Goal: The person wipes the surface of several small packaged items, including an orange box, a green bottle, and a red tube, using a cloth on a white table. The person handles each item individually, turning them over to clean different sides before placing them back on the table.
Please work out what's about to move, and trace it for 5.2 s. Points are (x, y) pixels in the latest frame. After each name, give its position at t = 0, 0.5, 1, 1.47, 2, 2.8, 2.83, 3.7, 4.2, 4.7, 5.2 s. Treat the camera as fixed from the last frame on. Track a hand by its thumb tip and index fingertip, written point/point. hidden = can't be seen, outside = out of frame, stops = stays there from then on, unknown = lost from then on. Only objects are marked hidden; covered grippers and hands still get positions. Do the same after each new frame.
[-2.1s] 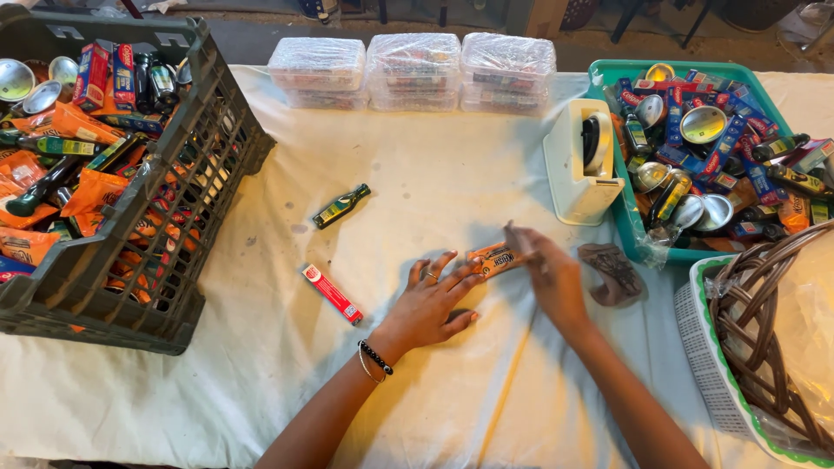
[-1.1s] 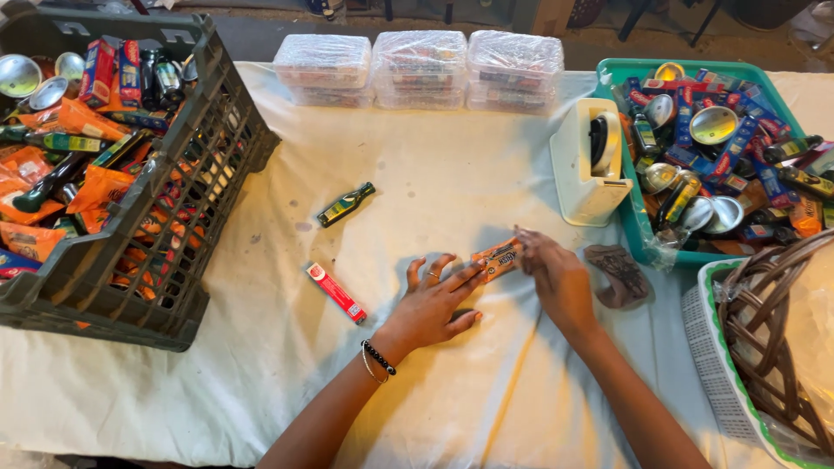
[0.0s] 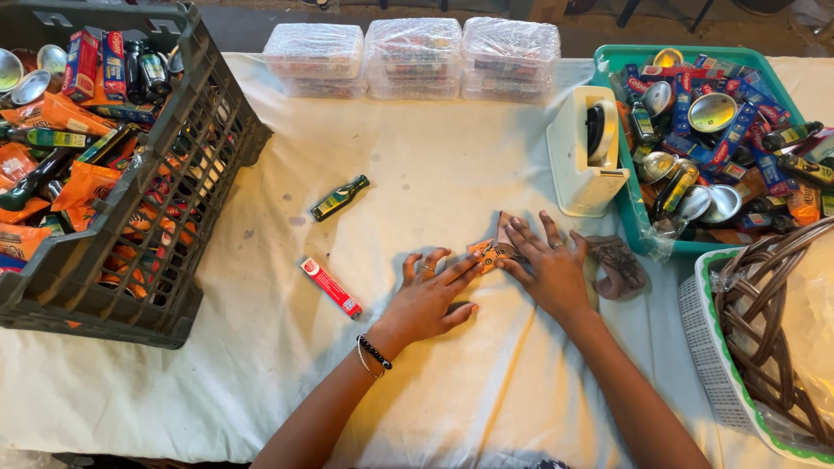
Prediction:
orange soap packet: (486, 255) (493, 254) (482, 258) (477, 258) (491, 256) (481, 259) (483, 259) (484, 251) (502, 249) (501, 253) (501, 262)
small brown wiping cloth: (507, 233) (523, 247) (500, 247) (495, 249) (518, 244) (500, 243) (504, 241) (490, 237) (488, 245) (488, 252) (493, 274)
right hand: (503, 262)/(510, 227) (539, 268)/(524, 255) (514, 270)/(507, 244) (493, 292)/(485, 249) (542, 265)/(508, 243) (493, 281)/(489, 245) (495, 279)/(492, 242) (494, 278)/(484, 245) (505, 281)/(482, 265) (507, 284)/(491, 279) (515, 295)/(497, 291)

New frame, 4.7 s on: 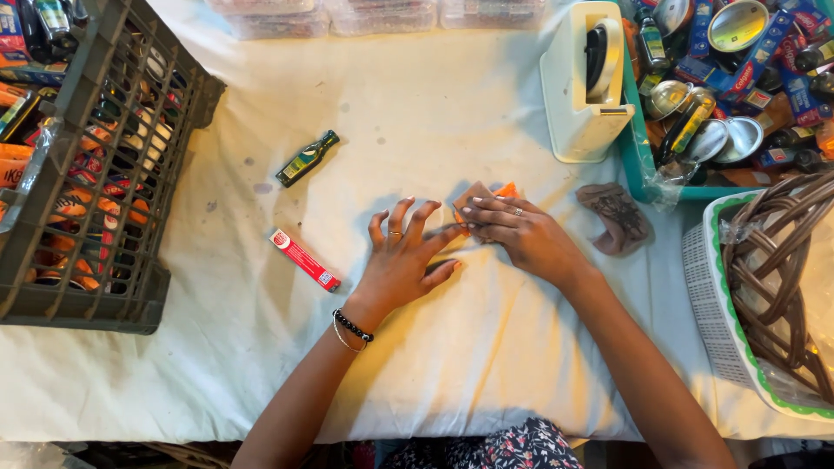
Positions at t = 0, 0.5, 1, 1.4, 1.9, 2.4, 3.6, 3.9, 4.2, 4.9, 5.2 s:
orange soap packet: (489, 205) (488, 214) (479, 224) (484, 222) (484, 212) (492, 200) (470, 216) (464, 221) (474, 219) stops
small brown wiping cloth: (474, 203) (480, 227) (531, 233) (537, 223) (544, 177) (466, 214) (464, 218) (479, 211) (496, 205) (476, 212) (483, 206)
left hand: (456, 263)/(458, 229) (455, 264)/(456, 235) (455, 263)/(452, 239) (442, 253)/(457, 224) (457, 268)/(464, 245) (459, 270)/(458, 240) (459, 272)/(460, 240) (459, 272)/(464, 233) (459, 273)/(465, 234) (462, 271)/(463, 227) (461, 272)/(462, 228)
right hand: (495, 238)/(477, 233) (504, 248)/(484, 245) (521, 205)/(518, 197) (523, 199)/(523, 203) (536, 184)/(558, 144) (477, 243)/(458, 209) (467, 252)/(459, 209) (490, 232)/(475, 203) (515, 219)/(490, 197) (492, 224)/(476, 210) (495, 220)/(486, 205)

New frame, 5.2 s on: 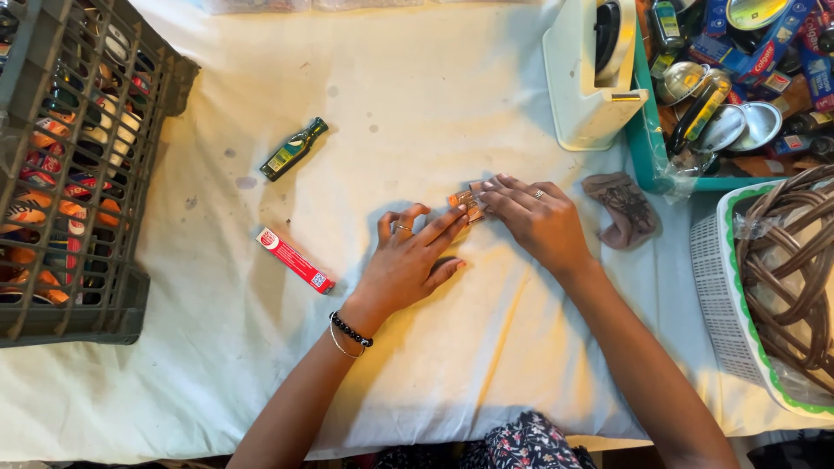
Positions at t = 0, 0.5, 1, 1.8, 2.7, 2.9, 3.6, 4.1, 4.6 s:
orange soap packet: (469, 205) (479, 198) (497, 179) (489, 197) (479, 199) (484, 188) (476, 201) (476, 207) (483, 193)
small brown wiping cloth: (483, 194) (515, 184) (461, 191) (536, 177) (520, 181) (460, 222) (487, 183) (478, 183) (471, 204)
left hand: (461, 264)/(461, 218) (458, 264)/(460, 220) (458, 265)/(457, 230) (457, 262)/(460, 218) (472, 277)/(473, 229) (472, 276)/(465, 239) (470, 275)/(473, 229) stops
right hand: (496, 209)/(486, 193) (518, 197)/(517, 183) (464, 235)/(454, 197) (511, 197)/(520, 168) (536, 178)/(537, 159) (471, 246)/(455, 214) (493, 199)/(483, 176) (484, 207)/(482, 176) (493, 219)/(469, 203)

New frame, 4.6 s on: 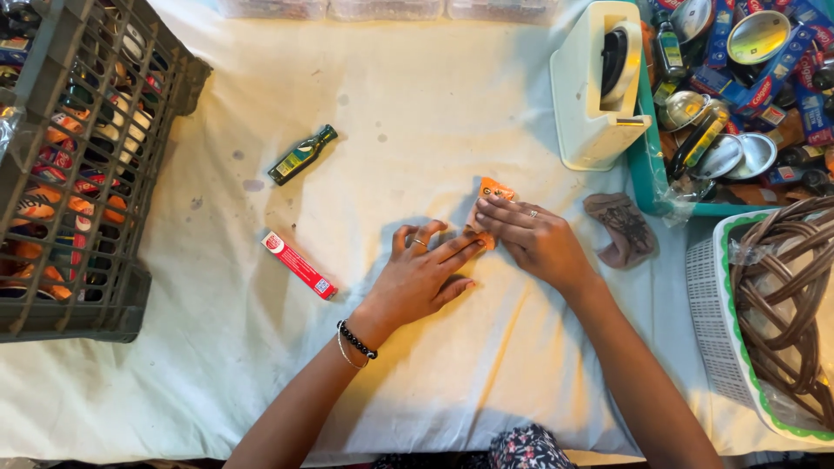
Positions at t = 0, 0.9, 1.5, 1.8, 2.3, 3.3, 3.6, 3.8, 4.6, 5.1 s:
orange soap packet: (491, 207) (490, 214) (493, 197) (487, 193) (493, 219) (491, 221) (491, 219) (488, 218) (489, 220) (491, 225)
small brown wiping cloth: (478, 218) (516, 190) (482, 222) (473, 225) (494, 176) (499, 198) (519, 202) stops
left hand: (473, 285)/(480, 241) (475, 285)/(478, 243) (475, 287)/(482, 248) (475, 284)/(481, 247) (475, 286)/(483, 246) (475, 286)/(481, 246) (469, 280)/(474, 244) (474, 281)/(492, 241) (485, 284)/(489, 243) (491, 294)/(480, 245)
right hand: (500, 233)/(477, 216) (533, 204)/(521, 185) (508, 233)/(490, 210) (489, 229)/(464, 217) (518, 194)/(490, 187) (498, 255)/(490, 192) (537, 217)/(508, 189) (537, 215)/(511, 192) stops

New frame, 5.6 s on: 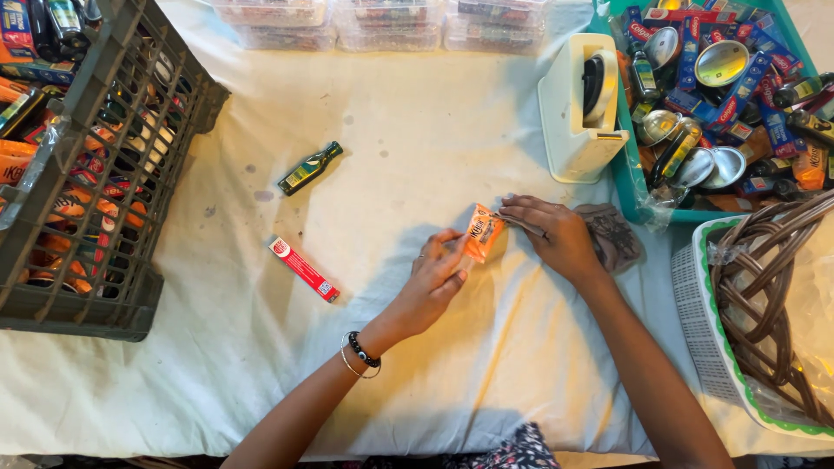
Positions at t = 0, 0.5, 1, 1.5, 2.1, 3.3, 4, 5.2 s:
orange soap packet: (481, 233) (413, 206) (487, 244) (500, 214) (481, 223) (531, 178) (546, 187) (546, 187)
small green bottle: (309, 168) (309, 168) (309, 168) (309, 168) (309, 168) (319, 159) (462, 238) (471, 234)
small brown wiping cloth: (513, 218) (511, 217) (522, 215) (461, 229) (504, 203) hidden (507, 216) (462, 241)
left hand: (464, 275)/(468, 239) (409, 231)/(409, 219) (449, 274)/(472, 255) (457, 272)/(465, 243) (460, 271)/(468, 238) (321, 191)/(310, 166) (455, 268)/(447, 211) (455, 269)/(445, 221)
right hand: (525, 228)/(503, 210) (524, 231)/(501, 212) (526, 226)/(507, 206) (471, 265)/(461, 224) (522, 234)/(496, 199) (552, 196)/(555, 185) (522, 233)/(503, 212) (476, 269)/(454, 250)

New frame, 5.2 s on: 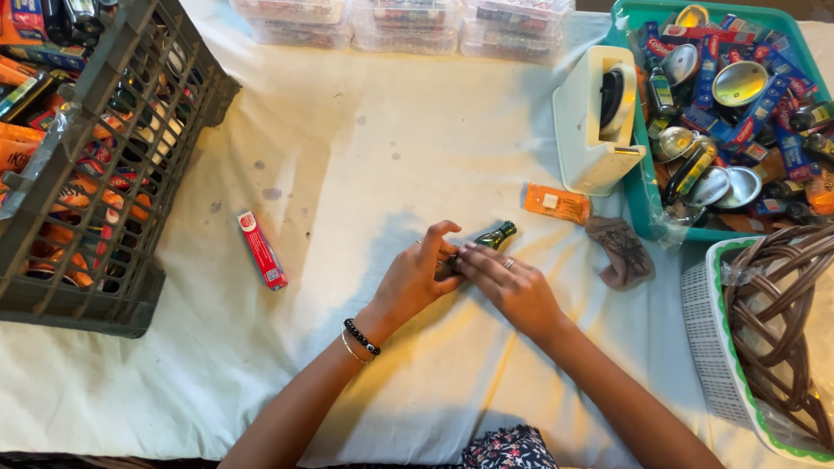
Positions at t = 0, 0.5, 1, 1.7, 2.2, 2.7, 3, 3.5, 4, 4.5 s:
small brown wiping cloth: (472, 251) (510, 223) (465, 249) (474, 250) (514, 223) (491, 250) (505, 234) (511, 214) (461, 244) (498, 217)
left hand: (463, 279)/(455, 230) (467, 278)/(464, 250) (455, 270)/(453, 244) (457, 269)/(445, 233) (464, 273)/(450, 236) (461, 271)/(449, 223) (462, 272)/(451, 227) (463, 261)/(453, 243) (448, 266)/(447, 244) (458, 260)/(450, 242)
right hand: (484, 280)/(464, 261) (519, 242)/(505, 224) (483, 280)/(459, 258) (485, 278)/(466, 253) (532, 254)/(506, 222) (475, 279)/(458, 256) (506, 266)/(479, 236) (530, 245)/(506, 210) (490, 282)/(458, 249) (522, 257)/(489, 218)

